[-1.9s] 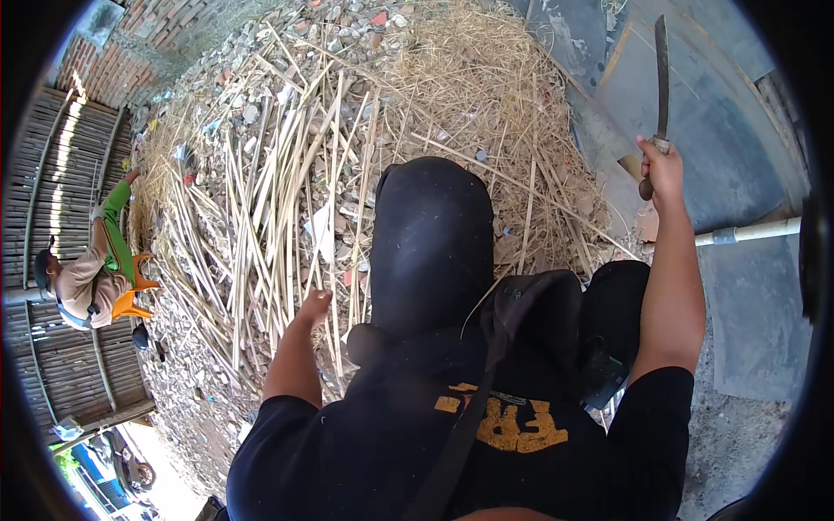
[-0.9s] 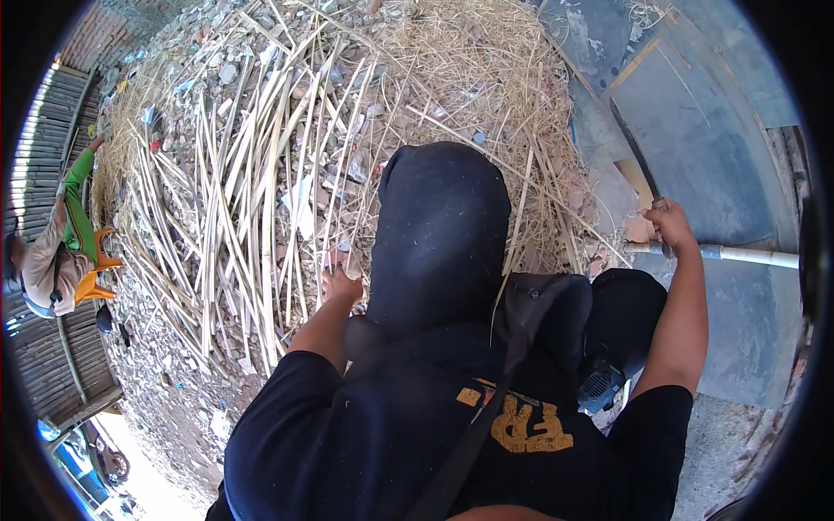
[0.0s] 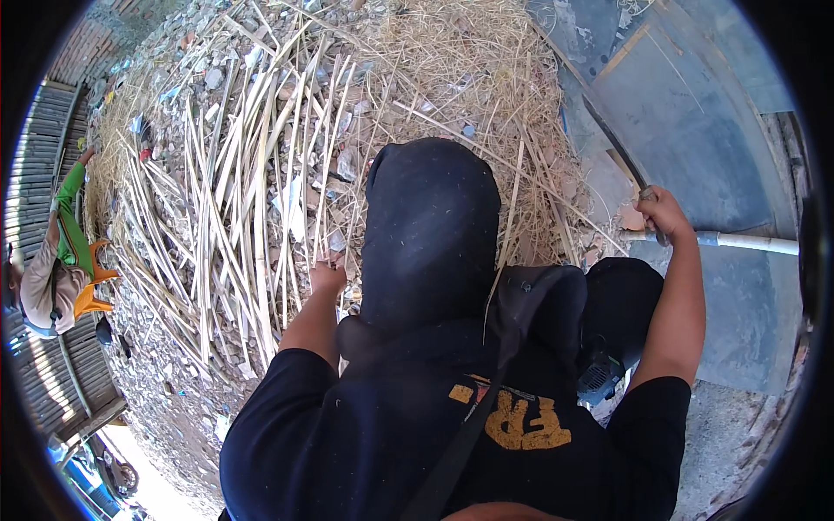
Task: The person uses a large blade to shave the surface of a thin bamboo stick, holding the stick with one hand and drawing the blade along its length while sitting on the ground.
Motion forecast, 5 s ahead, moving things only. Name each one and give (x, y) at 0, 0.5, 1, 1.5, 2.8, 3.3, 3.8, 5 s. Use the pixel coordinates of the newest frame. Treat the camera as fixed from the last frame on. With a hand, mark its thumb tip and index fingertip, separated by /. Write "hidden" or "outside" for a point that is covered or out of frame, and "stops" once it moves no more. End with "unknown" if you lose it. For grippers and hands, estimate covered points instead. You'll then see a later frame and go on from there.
large machete with wooden handle: (629, 167) (586, 186) (581, 177) (574, 176) (546, 184) (545, 196) (537, 183) (577, 183)
right hand: (637, 203)/(645, 203) (604, 203)/(612, 205) (597, 191)/(604, 192) (590, 190)/(596, 190) (565, 194)/(570, 194) (567, 208)/(572, 209) (571, 199)/(567, 200) (607, 210)/(605, 210)

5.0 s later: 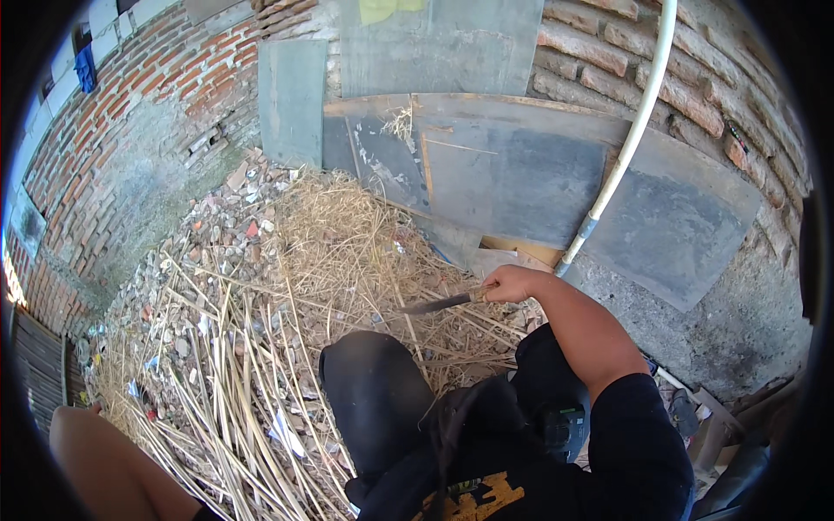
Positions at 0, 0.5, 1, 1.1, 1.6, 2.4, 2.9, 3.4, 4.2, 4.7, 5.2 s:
large machete with wooden handle: (452, 301) (450, 289) (458, 285) (471, 281) (491, 276) (492, 279) (483, 273) (478, 271) (464, 267) (465, 268) (468, 221)
thin flat bamboo stick: (412, 328) (412, 328) (412, 328) (412, 328) (417, 342) (416, 335) (396, 295) (347, 240) (208, 118) (269, 333) (342, 336)
left hand: (97, 433)/(106, 371) (92, 400)/(110, 345) (86, 279)/(104, 236) (248, 238)/(263, 228) (416, 346)/(420, 339) (421, 346)/(424, 338) (402, 308)/(400, 303) (357, 247)/(346, 238) (202, 125)/(184, 105) (269, 315)/(272, 302) (341, 358)/(335, 337)
right hand: (487, 298)/(490, 298) (488, 290)/(489, 290) (494, 286)/(492, 283) (504, 283)/(504, 280) (529, 283)/(526, 279) (528, 287)/(528, 285) (518, 282)/(517, 279) (518, 279)/(517, 276) (503, 275)/(502, 274) (507, 274)/(504, 267) (499, 247)/(501, 240)

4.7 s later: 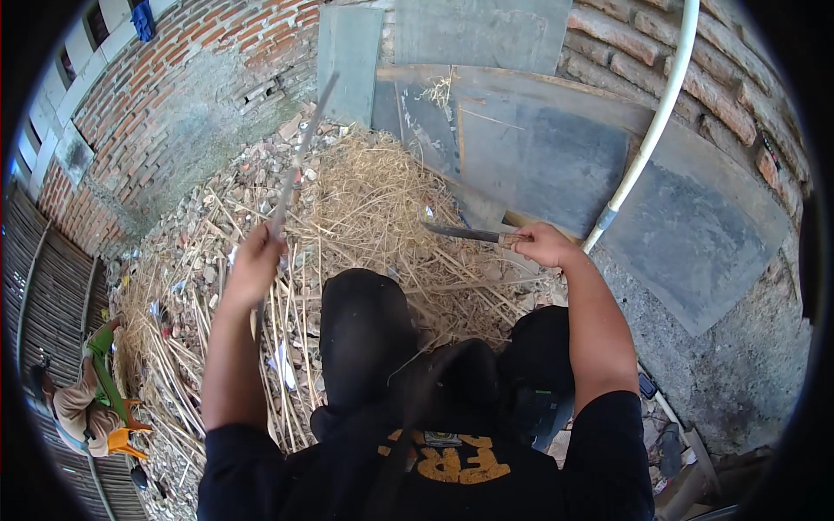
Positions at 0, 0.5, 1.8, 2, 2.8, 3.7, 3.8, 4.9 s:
large machete with wooden handle: (477, 234) (485, 188) (445, 173) (460, 174) (451, 181) (446, 182) stops
thin flat bamboo stick: (271, 245) (339, 266) (414, 271) (419, 284) (413, 286) (405, 290) (403, 293) (408, 288)
left hand: (280, 237)/(286, 227) (337, 290)/(337, 271) (386, 280)/(382, 249) (161, 228)/(221, 131) (182, 210)/(220, 95) (206, 183)/(232, 93) (207, 188)/(230, 100) (98, 294)/(101, 160)
right hand: (516, 248)/(516, 241) (510, 218)/(515, 213) (472, 233)/(470, 225) (474, 233)/(474, 227) (478, 237)/(478, 232) stops

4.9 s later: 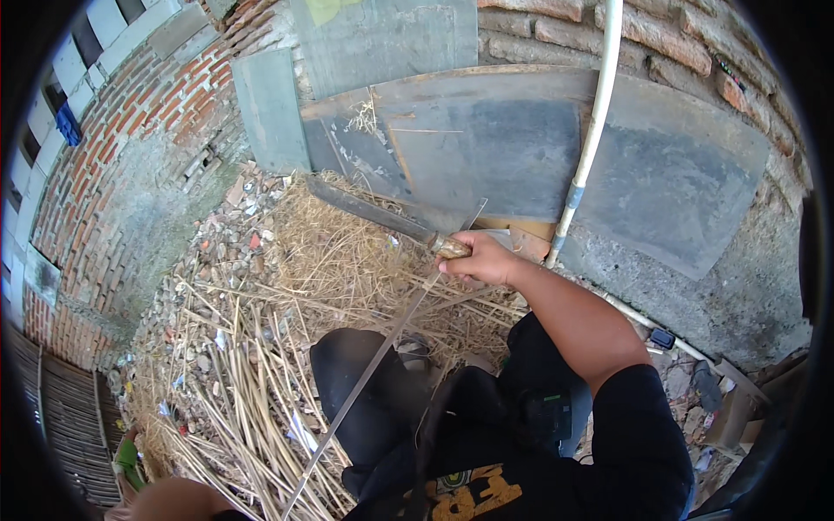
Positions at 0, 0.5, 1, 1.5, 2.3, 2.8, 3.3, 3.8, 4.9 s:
large machete with wooden handle: (391, 220) (379, 216) (378, 301) (376, 273) (376, 296) (382, 269) (377, 248) (381, 282) (384, 263)
thin flat bamboo stick: (387, 344) (383, 343) (374, 330) (370, 326) (366, 329) (370, 330) (366, 323) (377, 330) (379, 330)
right hand: (442, 269)/(441, 263) (433, 264)/(434, 253) (443, 292)/(440, 275) (450, 274)/(446, 260) (446, 293)/(440, 277) (450, 281)/(445, 267) (439, 269)/(441, 249) (454, 282)/(446, 271) (455, 270)/(449, 259)

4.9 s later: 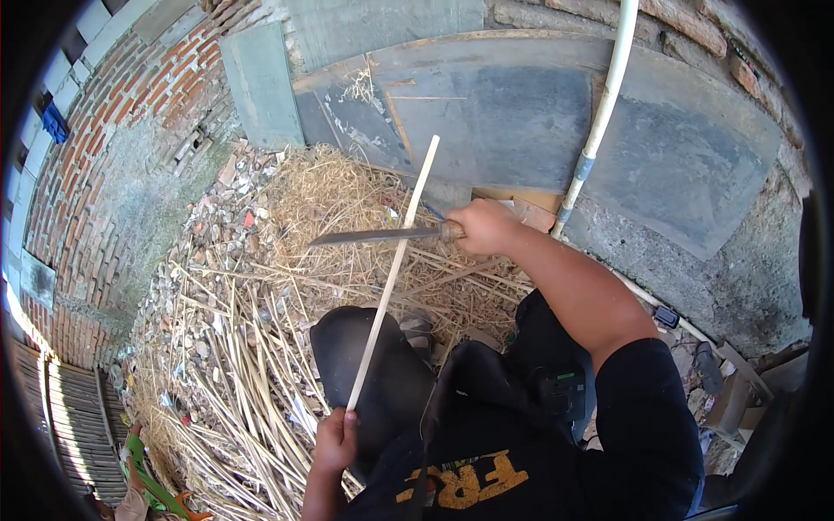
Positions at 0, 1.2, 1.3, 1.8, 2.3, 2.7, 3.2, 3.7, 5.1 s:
large machete with wooden handle: (388, 234) (383, 274) (391, 233) (397, 204) (393, 228) (394, 225) (401, 185) (391, 230) (379, 265)
right hand: (464, 241)/(457, 229) (460, 251)/(451, 238) (464, 242)/(457, 230) (469, 229)/(463, 217) (463, 237)/(456, 225) (466, 236)/(458, 224) (472, 215)/(465, 203) (460, 235)/(455, 215) (455, 262)/(448, 248)

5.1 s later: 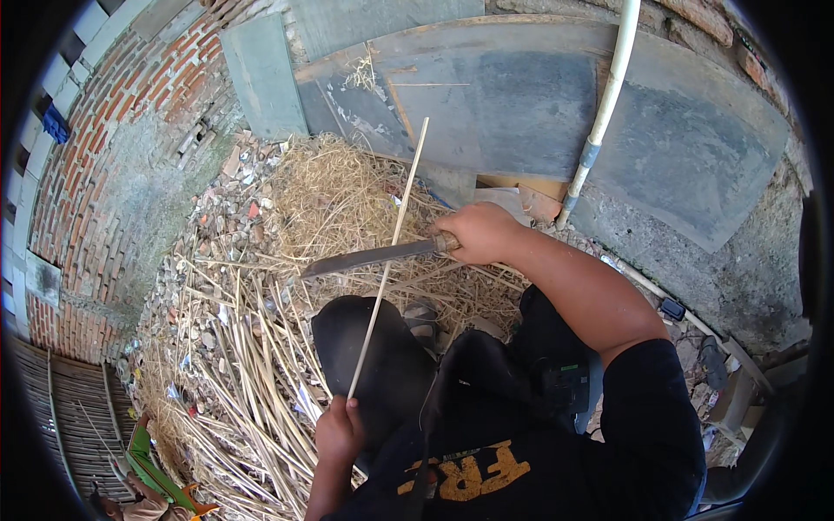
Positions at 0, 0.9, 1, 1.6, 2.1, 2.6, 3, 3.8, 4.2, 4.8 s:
large machete with wooden handle: (382, 254) (385, 261) (397, 221) (382, 235) (387, 253) (383, 260) (392, 220) (392, 210) (385, 272) (383, 276)
right hand: (458, 250)/(451, 236) (461, 256)/(456, 247) (467, 234)/(465, 225) (459, 242)/(455, 231) (461, 246)/(454, 235) (459, 249)/(453, 240) (468, 231)/(463, 222) (466, 221)/(455, 208) (460, 249)/(451, 239) (459, 251)/(453, 244)

